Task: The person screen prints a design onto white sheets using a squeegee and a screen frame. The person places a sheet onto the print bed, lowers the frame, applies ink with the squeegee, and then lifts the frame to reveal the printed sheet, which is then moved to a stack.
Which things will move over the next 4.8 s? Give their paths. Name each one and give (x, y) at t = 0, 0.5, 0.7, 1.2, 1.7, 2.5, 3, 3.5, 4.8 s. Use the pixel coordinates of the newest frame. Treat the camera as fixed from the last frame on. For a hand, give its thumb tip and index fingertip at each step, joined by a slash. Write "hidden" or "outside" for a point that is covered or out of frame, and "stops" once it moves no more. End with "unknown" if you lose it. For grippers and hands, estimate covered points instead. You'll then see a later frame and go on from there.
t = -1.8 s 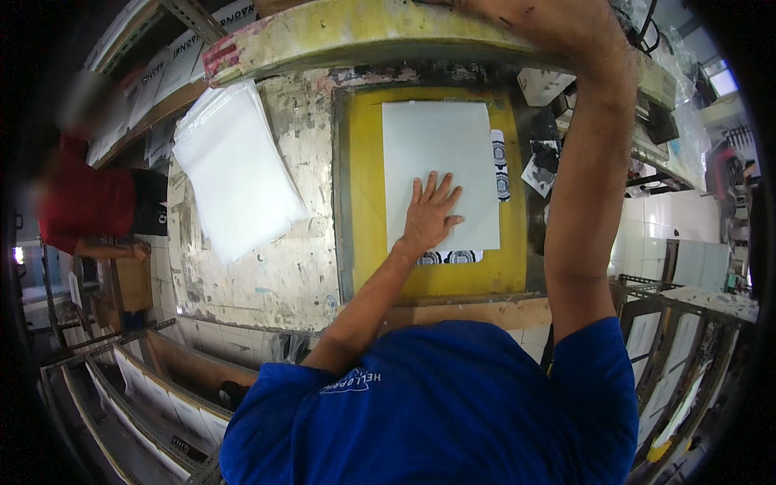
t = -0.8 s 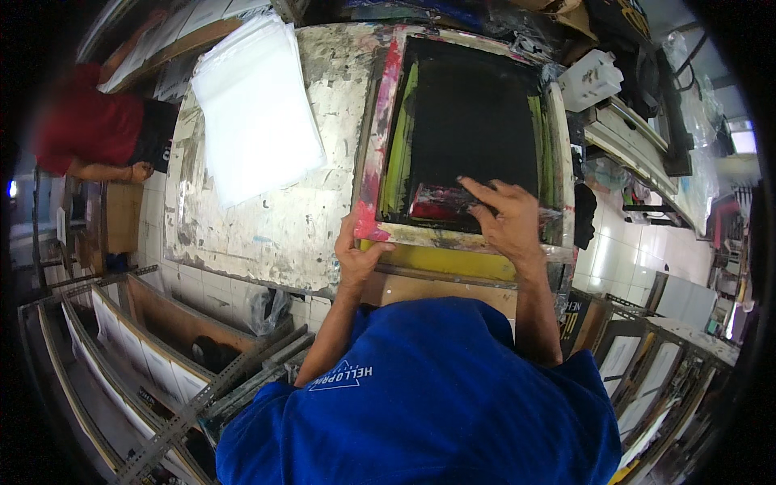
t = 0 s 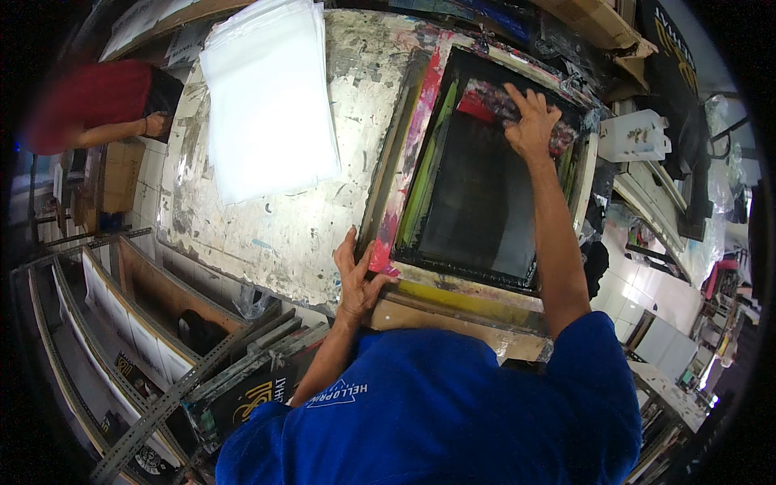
paint-stained screen frame: (485, 170) (487, 168) (488, 168) (521, 191) (633, 146) (667, 134) (642, 117) (629, 73) (657, 94)
red ink-stained squeegee: (515, 118) (529, 74) (538, 82) (527, 265) (604, 200) (696, 81) (690, 60) (677, 40) hidden
white sheet: (514, 206) (514, 206) (514, 206) (514, 206) (514, 206) (507, 205) (408, 153) (276, 157) (100, 87)
left hand: (395, 276)/(375, 241) (395, 276)/(375, 241) (397, 278)/(375, 241) (401, 261)/(362, 220) (439, 86)/(425, 69) (443, 87)/(439, 81) (273, 103)/(272, 101) (182, 195)/(174, 199) (466, 197)/(472, 166)
right hand: (512, 125)/(508, 85) (518, 71)/(513, 45) (535, 88)/(534, 56) (520, 268)/(520, 218) (696, 140)/(688, 63) (638, 31)/outside outside unknown

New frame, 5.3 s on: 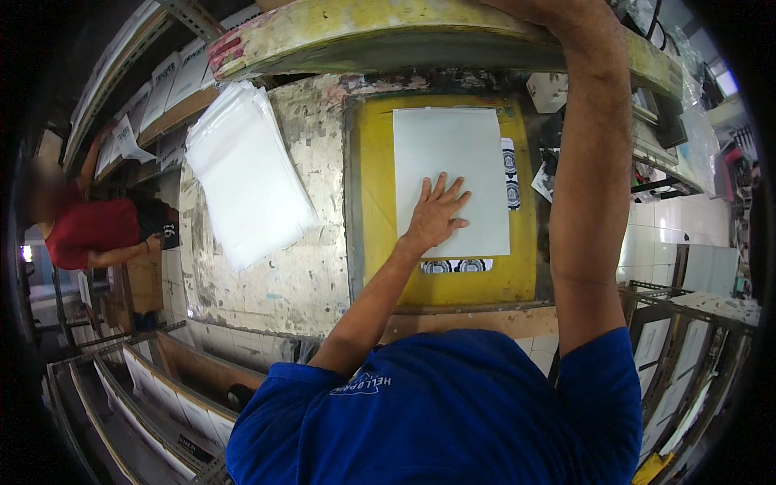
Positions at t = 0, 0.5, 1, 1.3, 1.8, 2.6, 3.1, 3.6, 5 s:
paint-stained screen frame: (430, 36) (434, 52) (431, 166) (441, 175) (444, 169) (434, 171) (439, 168) (435, 161) (396, 36)
red ink-stained squeegee: hidden hidden (448, 149) (461, 241) (454, 185) (443, 79) (461, 179) (468, 184) outside
white sheet: (451, 182) (453, 185) (421, 266) (421, 266) (421, 266) (421, 266) (421, 266) (421, 266) (336, 191)
left hand: (466, 224)/(467, 194) (466, 226)/(469, 196) (380, 246)/(313, 191) (391, 287)/(358, 255) (390, 288)/(365, 263) (390, 291)/(364, 264) (386, 287)/(358, 262) (327, 230)/(284, 210) (262, 198)/(265, 197)
right hand: outside outside (455, 169)/(427, 120) (450, 249)/(433, 219) (455, 194)/(435, 161) (438, 84)/(419, 64) (458, 183)/(433, 164) (469, 222)/(445, 155) outside

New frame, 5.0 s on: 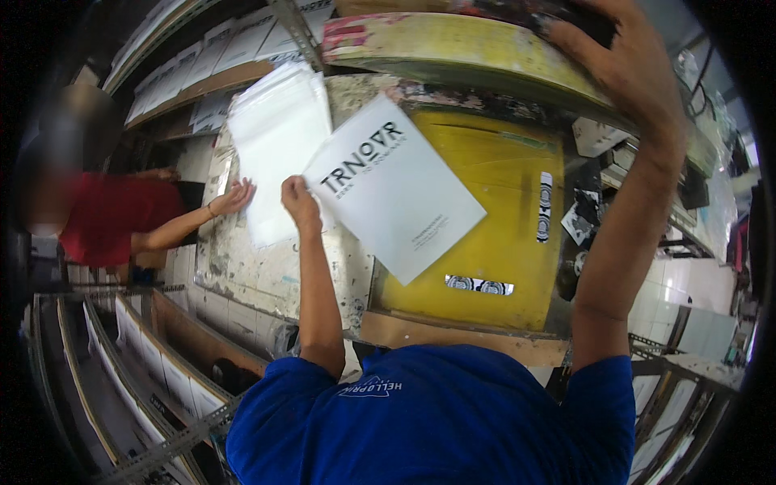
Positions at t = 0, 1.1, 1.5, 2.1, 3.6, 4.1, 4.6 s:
paint-stained screen frame: (497, 58) (502, 68) (493, 58) (521, 68) (485, 192) (480, 193) (478, 191)
red ink-stained squeegee: (552, 17) (535, 13) (540, 12) hidden (483, 267) (495, 149) (500, 101)
white sheet: (394, 188) (178, 204) (178, 204) (178, 204) hidden hidden hidden
white sheet: hidden (286, 160) (392, 188) (492, 200) hidden hidden hidden
left hand: (299, 179)/(302, 179) (331, 173)/(327, 168) (417, 224)/(410, 199) (498, 249)/(505, 224) (410, 293)/(390, 259) (413, 301)/(390, 266) (414, 301)/(389, 266)
right hand: (544, 31)/outside (560, 33)/outside (548, 34)/(538, 0) (542, 22)/outside (478, 274)/(466, 240) (494, 157)/(482, 121) (494, 100)/(481, 78)

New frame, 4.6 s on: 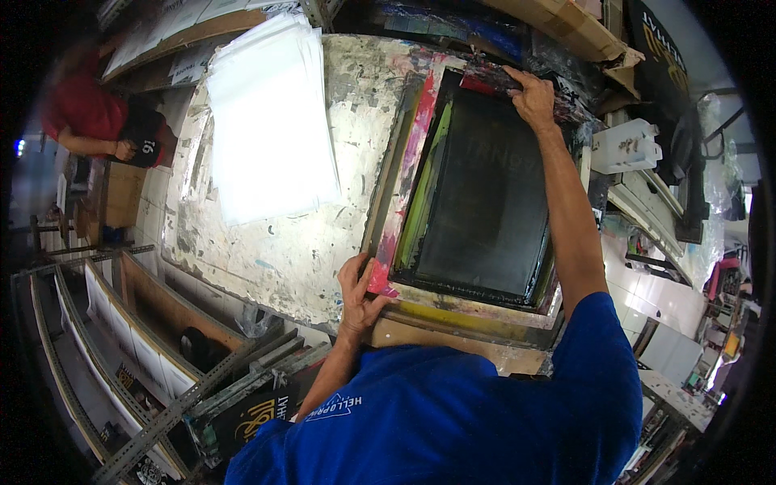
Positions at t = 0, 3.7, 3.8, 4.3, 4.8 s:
paint-stained screen frame: (481, 188) (605, 104) (595, 111) (606, 115) (610, 132)
white sheet: hidden (366, 162) (384, 184) (479, 186) (486, 203)
left hand: (398, 297)/(374, 259) (393, 210)/(386, 188) (409, 223)/(399, 194) (490, 240)/(500, 210) (492, 261)/(504, 232)
right hand: (511, 90)/(503, 64) (700, 79)/(683, 27) (682, 72)/(669, 21) (689, 52)/(669, 16) (696, 73)/(671, 25)

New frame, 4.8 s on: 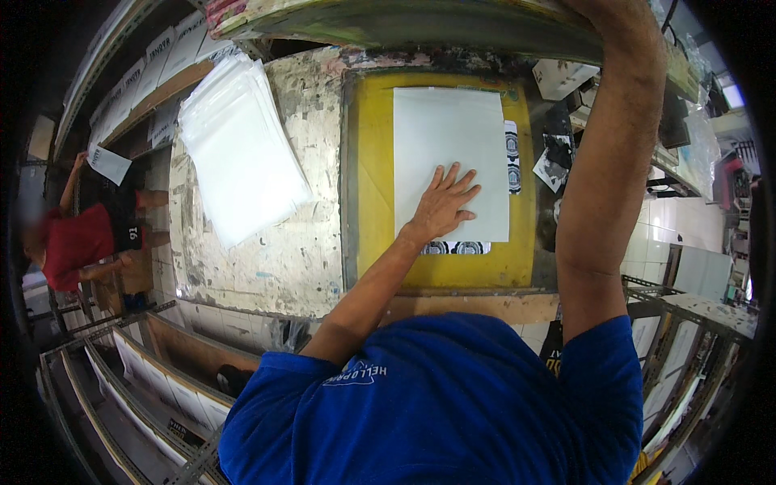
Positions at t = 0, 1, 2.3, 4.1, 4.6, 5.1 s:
paint-stained screen frame: (443, 24) (443, 153) (437, 151) hidden hidden (419, 7)
red ink-stained squeegee: hidden (459, 230) (444, 55) hidden hidden outside
white sheet: (451, 164) hidden hidden (450, 156) (306, 179) (185, 256)
left hand: (474, 217)/(477, 186) (385, 266)/(359, 239) (386, 274)/(357, 245) (387, 95)/(382, 94) (253, 177)/(253, 178) (214, 233)/(199, 236)
right hand: outside (453, 237)/(438, 205) (442, 56)/(429, 35) unknown

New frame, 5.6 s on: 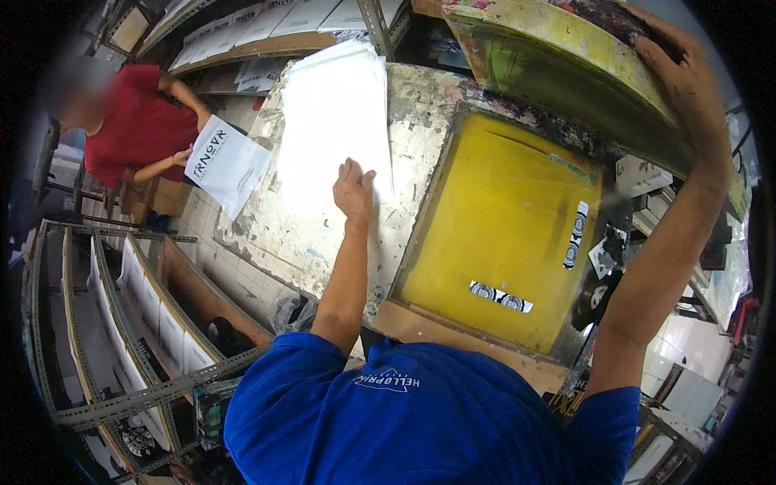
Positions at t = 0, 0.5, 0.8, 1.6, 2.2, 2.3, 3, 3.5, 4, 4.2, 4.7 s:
paint-stained screen frame: (576, 75) (569, 73) (578, 78) (597, 101) (581, 120) (579, 120) (576, 130) (522, 208) (521, 205) (516, 206) (513, 204)
red ink-stained squeegee: (624, 24) (625, 26) hidden hidden hidden hidden hidden (519, 271) (522, 234) (534, 189) (546, 125)
white sheet: (337, 133) (370, 158) (439, 189) (519, 221) (522, 222) (521, 222) (523, 222) hidden hidden hidden hidden
left hand: (368, 175)/(358, 167) (404, 181)/(402, 175) (468, 234)/(474, 208) (533, 276)/(545, 253) (503, 251)/(505, 214) (492, 255)/(492, 218) (488, 249)/(480, 204) (437, 292)/(417, 247) (430, 293)/(418, 259) stops
right hand: (639, 47)/(625, 19) (627, 35)/(626, 9) (621, 31)/(615, 11) (628, 42)/(613, 14) (616, 51)/(610, 31) (616, 52)/(608, 31) (608, 126)/(602, 79) (513, 272)/(516, 241) (518, 245)/(516, 206) (531, 200)/(527, 161) (541, 127)/(534, 100)

